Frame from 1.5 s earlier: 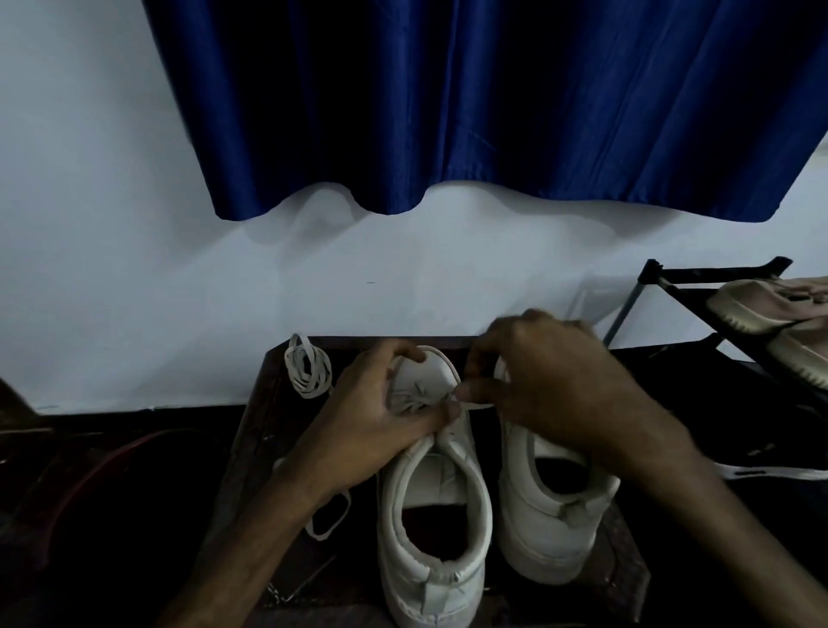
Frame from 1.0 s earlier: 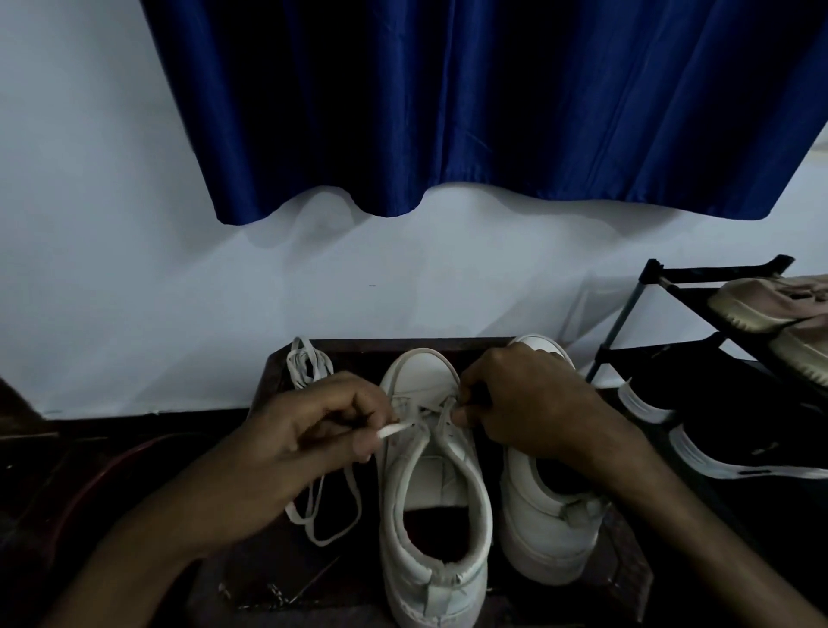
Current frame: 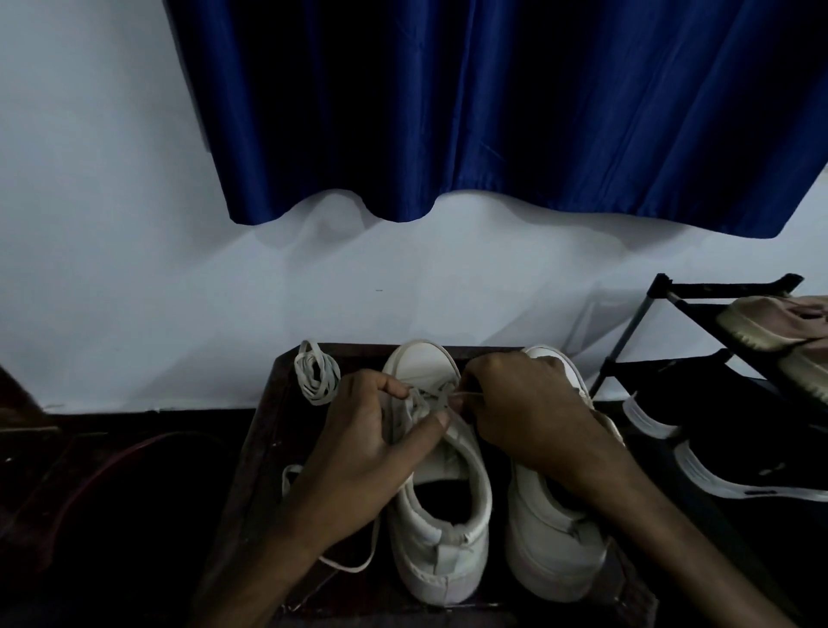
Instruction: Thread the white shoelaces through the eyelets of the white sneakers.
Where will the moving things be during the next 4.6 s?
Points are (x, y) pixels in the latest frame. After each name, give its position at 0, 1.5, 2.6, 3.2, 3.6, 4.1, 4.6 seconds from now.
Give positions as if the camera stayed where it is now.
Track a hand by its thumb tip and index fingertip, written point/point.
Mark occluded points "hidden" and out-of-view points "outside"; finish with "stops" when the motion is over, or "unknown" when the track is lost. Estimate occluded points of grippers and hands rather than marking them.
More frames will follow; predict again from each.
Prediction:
white shoelace: (430, 399) (412, 386) (396, 412) (325, 342) (297, 389) (326, 346) (341, 423)
left hand: (443, 416)/(411, 392) (422, 331)/(436, 317) (344, 449)/(311, 431) (273, 318)/(267, 289) (289, 358)/(306, 325) (294, 372)/(322, 342) (371, 377)/(372, 371)
right hand: (447, 392)/(460, 390) (532, 276)/(527, 265) (457, 351)/(461, 359) (358, 373)/(341, 340) (359, 338)/(341, 306) (411, 304)/(387, 327) (381, 337)/(351, 322)

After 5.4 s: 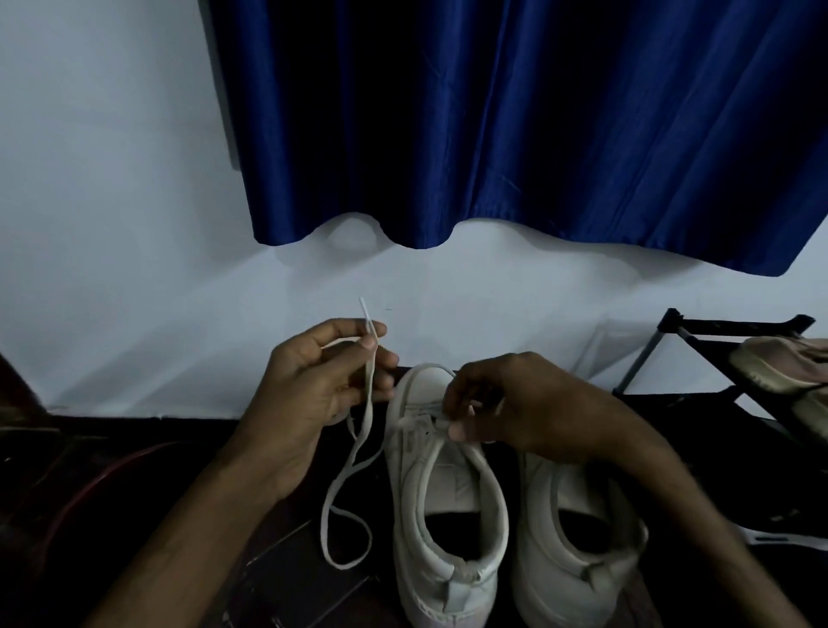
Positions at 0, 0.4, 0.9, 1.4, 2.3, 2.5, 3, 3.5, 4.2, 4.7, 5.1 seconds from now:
white shoelace: (362, 434) (375, 454) (443, 412) (443, 425) (455, 407) (463, 401) (489, 422) (508, 426) (484, 424) (496, 441) (454, 413)
left hand: (370, 342)/(388, 336) (402, 359)/(417, 372) (455, 409)/(465, 411) (470, 425)/(465, 427) (451, 429)/(460, 437) (477, 426)/(472, 438) (469, 445)/(463, 437) (470, 448)/(470, 436) (468, 444)/(461, 421) (469, 442)/(467, 398) (465, 440)/(470, 387)
right hand: (445, 432)/(445, 413) (472, 378)/(463, 370) (455, 439)/(458, 422) (500, 435)/(485, 436) (458, 443)/(466, 428) (468, 435)/(468, 427) (496, 419)/(497, 406) (565, 421)/(572, 419) (493, 428)/(503, 413) (517, 447)/(520, 429) (448, 414)/(481, 435)

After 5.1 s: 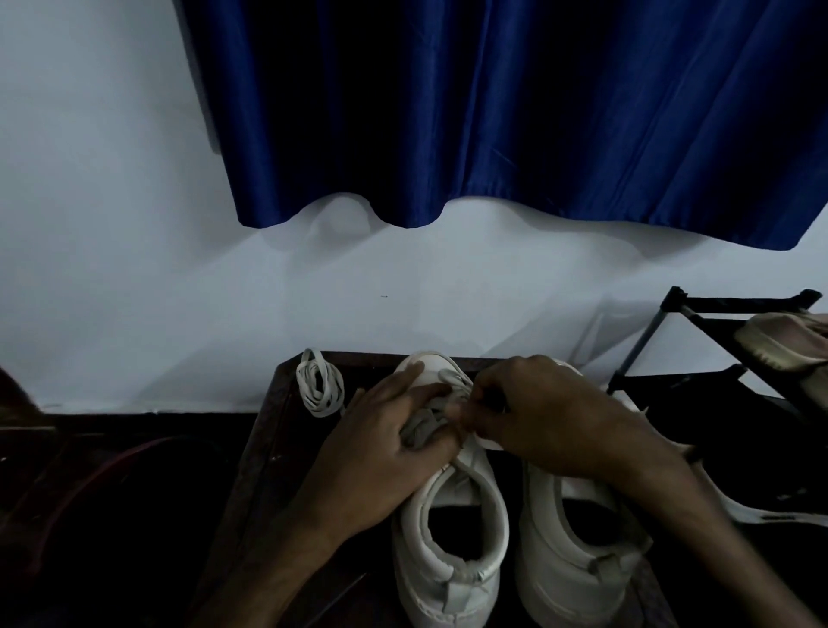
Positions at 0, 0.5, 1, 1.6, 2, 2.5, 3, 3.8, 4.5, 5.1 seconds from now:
white shoelace: (450, 401) (476, 403) (486, 418) (475, 410) (478, 420) (487, 415) (481, 411) (482, 385) (475, 382) (461, 380)
left hand: (463, 430)/(467, 374) (463, 427)/(459, 373) (463, 431)/(465, 367) (437, 438)/(423, 386) (464, 433)/(463, 409) (458, 438)/(452, 430) (458, 437)/(452, 430) (419, 338)/(431, 327) (431, 364)/(413, 344) (427, 362)/(416, 348)
right hand: (444, 403)/(479, 424) (502, 417)/(510, 432) (524, 408)/(541, 431) (506, 401)/(507, 416) (489, 414)/(505, 448) (491, 355)/(488, 358) (465, 364)/(470, 373) (486, 290)/(488, 292) (494, 348)/(486, 350) (453, 305)/(444, 307)

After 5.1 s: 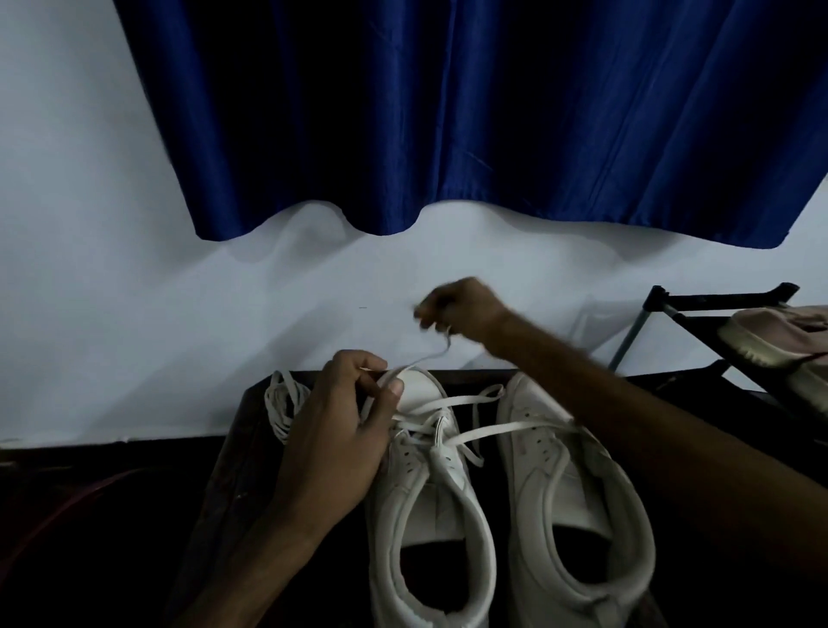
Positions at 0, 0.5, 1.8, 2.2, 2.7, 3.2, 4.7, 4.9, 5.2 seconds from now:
white sneaker: (430, 510) (431, 512) (435, 522) (434, 523) (436, 520) (438, 519) (443, 516) stops
white shoelace: (437, 404) (567, 343) (416, 430) (407, 443) (401, 450) (381, 446) (405, 438) (311, 434) (307, 494)
left hand: (402, 383)/(390, 368) (463, 515)/(421, 448) (378, 444)/(396, 446) (365, 426)/(396, 442) (332, 423)/(347, 423) (342, 401)/(355, 405) (406, 460)/(389, 455) (307, 397)/(298, 442) (287, 387)/(289, 436)
right hand: (431, 317)/(422, 320) (528, 41)/(509, 65) (411, 437)/(409, 435) (398, 444)/(397, 441) (446, 476)/(476, 426) (446, 492)/(418, 401) (456, 464)/(494, 462) (463, 461)/(497, 464) (464, 465)/(498, 471)

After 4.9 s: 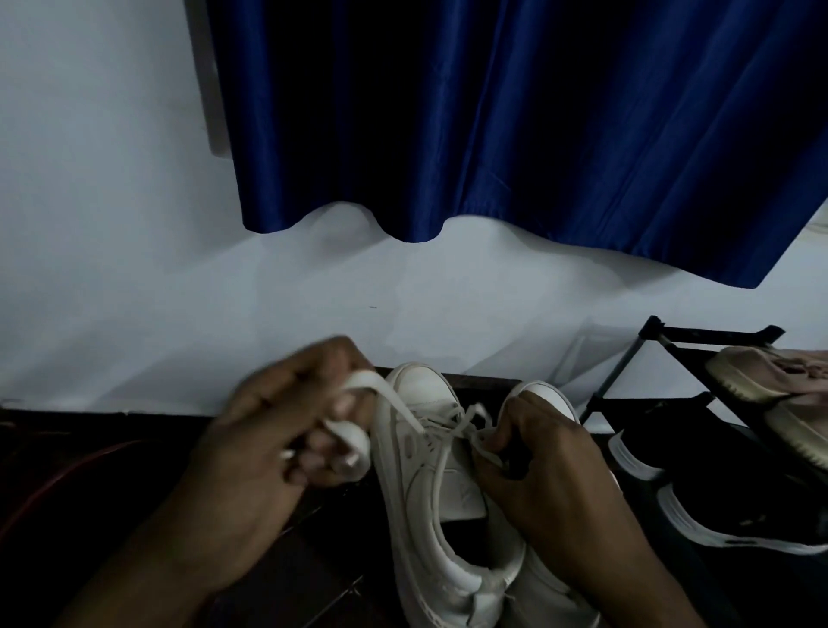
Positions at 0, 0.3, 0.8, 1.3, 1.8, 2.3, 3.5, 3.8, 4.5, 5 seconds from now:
white shoelace: (395, 401) (396, 441) (405, 442) (453, 433) (492, 388) (518, 310) (432, 421) (415, 426) (430, 434) (405, 427)
left hand: (351, 379)/(347, 415) (343, 367)/(336, 410) (379, 467)/(348, 506) (393, 461)/(364, 457) (529, 353)/(519, 336) (391, 318)/(410, 348) (396, 448)/(427, 454) (388, 449)/(416, 451) (400, 436)/(426, 440) (411, 443)/(413, 442)
right hand: (471, 453)/(502, 458) (470, 457)/(503, 464) (460, 460)/(494, 463) (510, 429)/(518, 443) (522, 323)/(519, 312) outside (446, 392)/(442, 380) (426, 420)/(427, 424) (409, 438)/(415, 427) (423, 429)/(416, 452)

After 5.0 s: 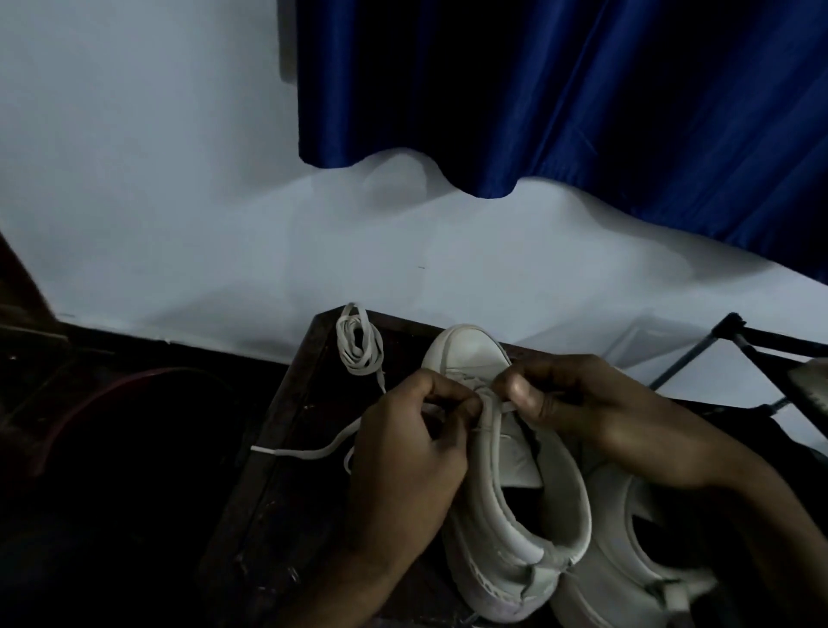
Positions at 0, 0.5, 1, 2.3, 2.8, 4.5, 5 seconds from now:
white shoelace: (474, 386) (451, 390) (481, 397) (445, 368) (474, 398) (403, 434) (389, 321)
left hand: (475, 404)/(480, 403) (419, 375)/(433, 382) (479, 411)/(467, 415) (376, 300)/(388, 337) (487, 433)/(470, 428) unknown
right hand: (501, 388)/(484, 414) (488, 434)/(484, 410) (490, 441)/(527, 418) (493, 449)/(540, 429) (490, 442)/(539, 427) (275, 412)/(288, 401) (421, 128)/(415, 122)

